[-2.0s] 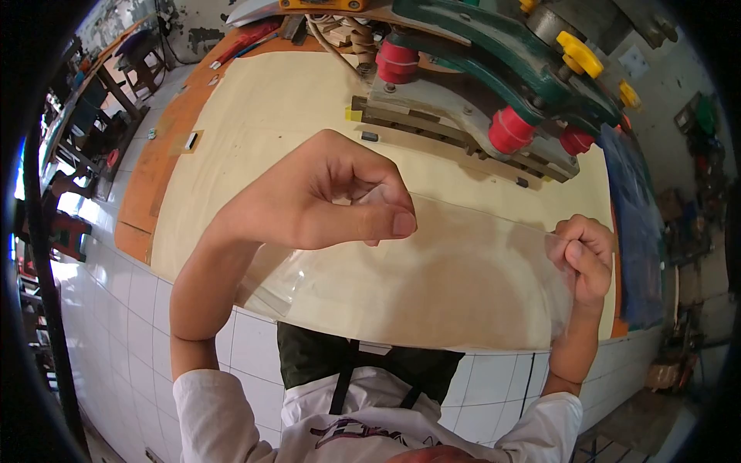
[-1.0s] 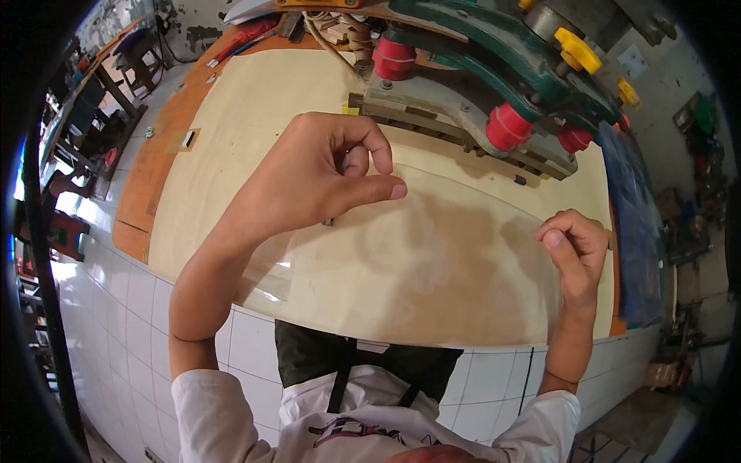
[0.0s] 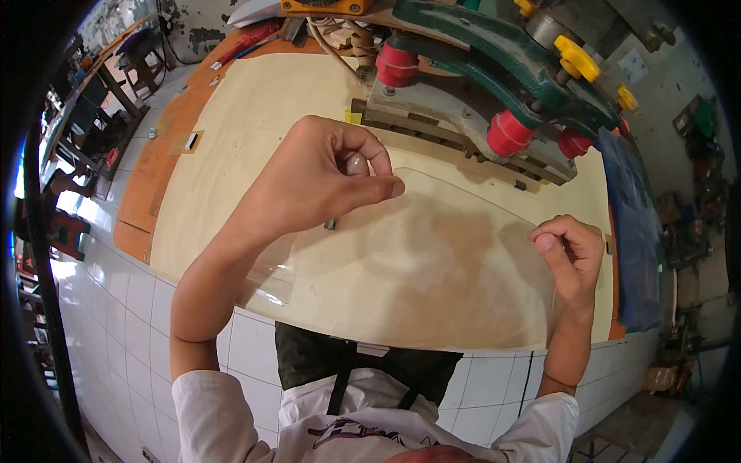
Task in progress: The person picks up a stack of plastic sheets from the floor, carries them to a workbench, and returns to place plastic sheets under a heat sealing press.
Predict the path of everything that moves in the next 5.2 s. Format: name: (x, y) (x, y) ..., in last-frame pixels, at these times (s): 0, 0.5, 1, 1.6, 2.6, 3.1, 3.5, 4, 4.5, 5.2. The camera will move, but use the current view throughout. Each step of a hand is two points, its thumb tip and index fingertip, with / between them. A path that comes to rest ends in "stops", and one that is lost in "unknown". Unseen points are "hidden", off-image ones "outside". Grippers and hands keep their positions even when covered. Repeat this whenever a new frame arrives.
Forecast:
clear plastic sheet: (417, 263) (418, 263) (423, 269) (395, 276) (397, 274) (397, 281) (404, 276) stops
left hand: (393, 187)/(374, 187) (394, 187)/(382, 179) (391, 200)/(383, 206) (396, 198)/(393, 206) (393, 219)/(381, 224) (390, 237)/(374, 237) (385, 226)/(371, 228) (387, 224)/(377, 225) (395, 219)/(394, 203) (392, 229)/(382, 229)
right hand: (538, 237)/(537, 241) (541, 234)/(537, 239) (551, 234)/(536, 245) (465, 224)/(469, 215) (404, 185)/(416, 196) (400, 188)/(406, 207) (435, 165)/(421, 210) (419, 197)/(417, 210) (420, 201)/(422, 198) (419, 196)/(416, 198)

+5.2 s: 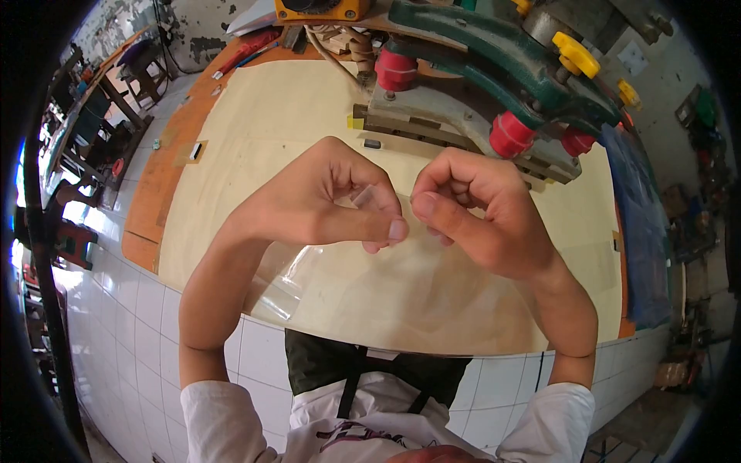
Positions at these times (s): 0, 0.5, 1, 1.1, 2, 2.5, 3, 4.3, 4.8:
clear plastic sheet: (411, 282) (411, 289) (410, 278) (410, 278) (411, 272) (411, 263) (419, 257) (445, 240) (462, 240)
left hand: (395, 236)/(386, 236) (401, 248)/(387, 241) (391, 231)/(385, 225) (391, 230)/(384, 224) (377, 221)/(368, 210) (357, 195)/(352, 194) (329, 177)/(331, 179) (231, 124)/(246, 132) (230, 118)/(238, 125)
right hand: (421, 203)/(420, 204) (409, 211)/(417, 222) (422, 205)/(426, 210) (424, 201)/(426, 210) (448, 185)/(447, 208) (467, 200)/(469, 208) (483, 216)/(493, 211) (565, 232)/(559, 202) (582, 226)/(582, 214)

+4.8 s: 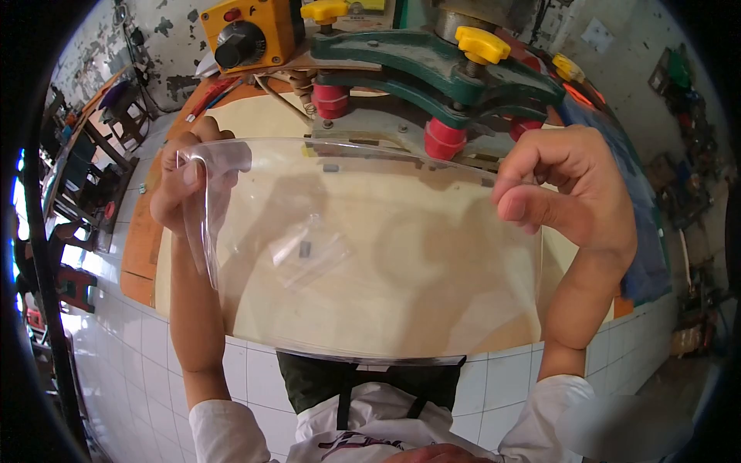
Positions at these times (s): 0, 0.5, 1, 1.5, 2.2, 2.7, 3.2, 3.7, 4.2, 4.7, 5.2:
clear plastic sheet: (370, 247) (376, 244) (384, 237) (386, 231) (389, 231) (393, 228) (359, 231) (356, 238) (367, 253) (382, 301) outside
left hand: (186, 171)/(196, 175) (173, 155)/(182, 161) (164, 151)/(166, 159) (155, 144)/(161, 152) (156, 140)/(159, 150) (158, 143)/(159, 154) (174, 165)/(181, 164) (231, 173)/(221, 183) (245, 163)/(237, 171) (189, 162)/(188, 168) unknown
right hand: (497, 214)/(504, 202) (520, 206)/(530, 194) (540, 199)/(548, 191) (546, 184)/(540, 182) (543, 174)/(536, 180) (542, 164)/(543, 177) (558, 147)/(559, 158) (562, 148)/(563, 155) (569, 136)/(568, 147) (624, 169)/(617, 172) (712, 305)/(701, 298)

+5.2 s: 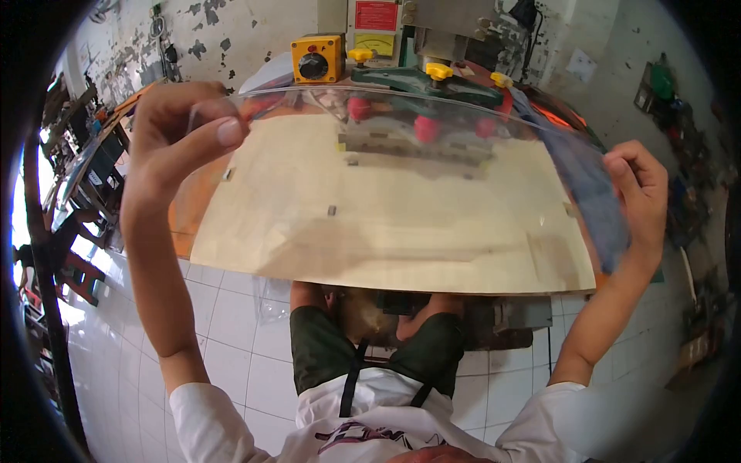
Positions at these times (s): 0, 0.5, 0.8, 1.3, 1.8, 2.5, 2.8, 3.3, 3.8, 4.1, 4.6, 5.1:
clear plastic sheet: (411, 214) (421, 270) (410, 259) (410, 253) (397, 235) (402, 231) (408, 232) (407, 233) (398, 227) (397, 228) (398, 230) hidden
left hand: (233, 135)/(224, 138) (332, 197)/(324, 188) (334, 251)/(339, 209) (322, 240)/(325, 223) (300, 154)/(300, 159) (404, 234)/(407, 210) (403, 254)/(410, 222) unknown
right hand: (612, 157)/(608, 165) (521, 182)/(525, 182) (497, 248)/(491, 220) (510, 236)/(504, 221) (534, 185)/(539, 189) (433, 232)/(437, 203) (411, 255)/(418, 219) (449, 264)/(466, 229) (440, 259)/(451, 222) stops

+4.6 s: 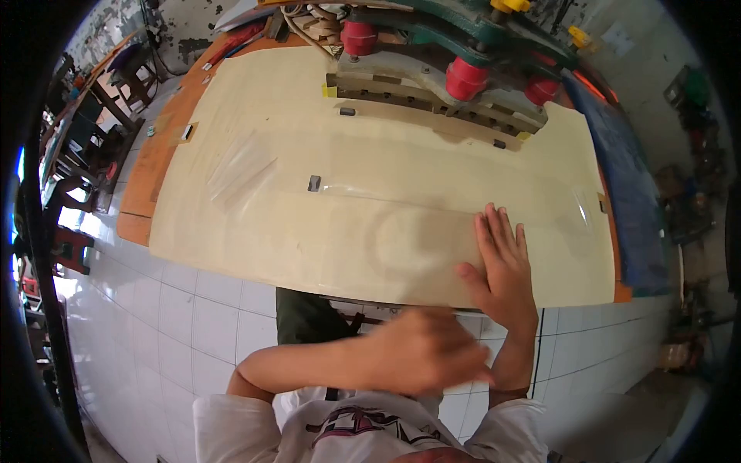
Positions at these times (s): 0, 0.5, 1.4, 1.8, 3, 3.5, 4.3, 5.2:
clear plastic sheet: (405, 218) hidden hidden hidden (399, 213) (397, 214) (389, 215) (365, 212)
left hand: (465, 377)/(469, 361) outside outside outside outside outside (292, 236)/(295, 233) (235, 171)/(216, 147)

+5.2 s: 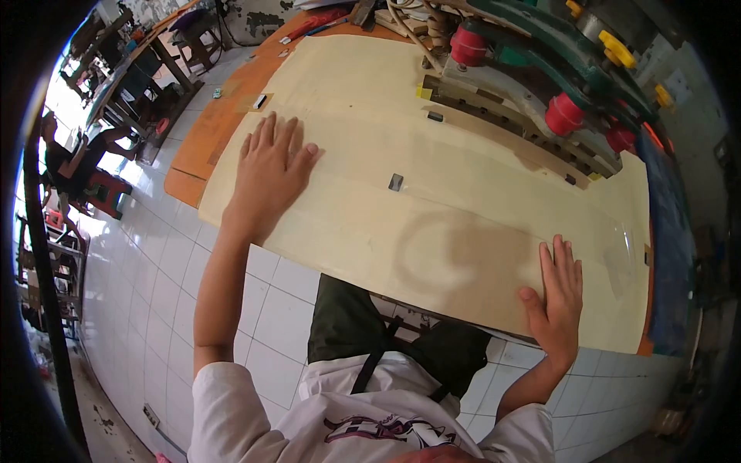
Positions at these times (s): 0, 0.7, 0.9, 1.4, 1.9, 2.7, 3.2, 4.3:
clear plastic sheet: (446, 222) (453, 217) (455, 214) (453, 214) (446, 214) (436, 203) (442, 203) (450, 197)
left hand: (315, 151)/(295, 123) (311, 136)/(289, 111) (323, 128)/(315, 87) (391, 115)/(375, 86) (394, 114)/(374, 83) (392, 110)/(370, 80) (386, 121)/(374, 96) (429, 175)/(446, 162)
right hand: (522, 288)/(546, 247) (526, 278)/(550, 241) (552, 266)/(575, 231) (586, 206)/(601, 194) (539, 235)/(550, 222) (423, 230)/(430, 173) (425, 228)/(431, 179) (422, 233)/(436, 185)

